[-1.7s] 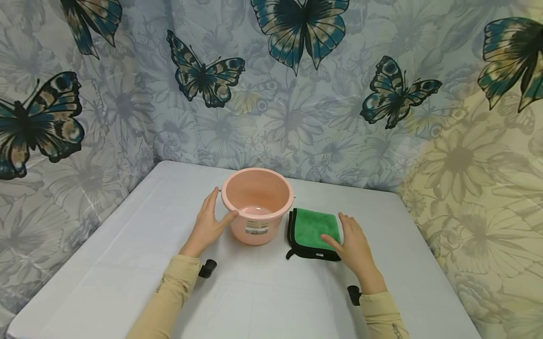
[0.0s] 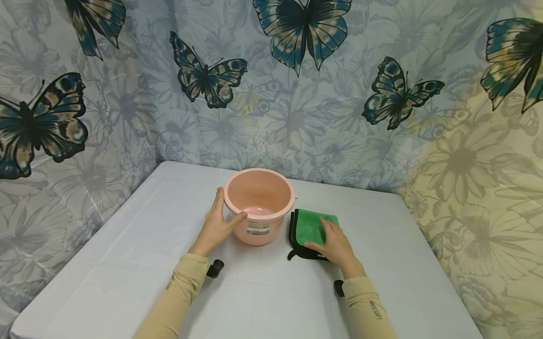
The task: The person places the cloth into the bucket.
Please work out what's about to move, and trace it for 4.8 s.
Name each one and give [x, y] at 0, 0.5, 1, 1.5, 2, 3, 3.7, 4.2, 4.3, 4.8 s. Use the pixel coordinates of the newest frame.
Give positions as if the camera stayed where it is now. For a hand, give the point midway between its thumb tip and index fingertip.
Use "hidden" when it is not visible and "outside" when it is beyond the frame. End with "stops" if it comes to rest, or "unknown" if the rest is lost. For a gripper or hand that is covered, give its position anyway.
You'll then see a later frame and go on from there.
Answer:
green cloth with black trim: [314, 234] [314, 234] [313, 234] [313, 234] [312, 234] [307, 233] [307, 229] [311, 219] [312, 217] [315, 193]

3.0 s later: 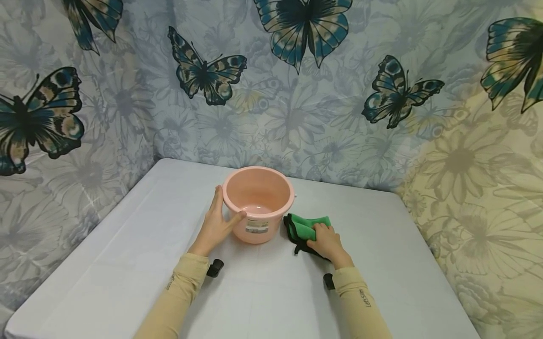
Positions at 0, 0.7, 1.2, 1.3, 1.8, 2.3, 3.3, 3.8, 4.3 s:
green cloth with black trim: [306, 232] [307, 228] [310, 218] [312, 216] [315, 192] [298, 180] [252, 180] [248, 190] [248, 197]
right hand: [318, 236] [321, 232] [326, 225] [328, 223] [333, 201] [316, 188] [269, 182] [264, 189] [262, 193]

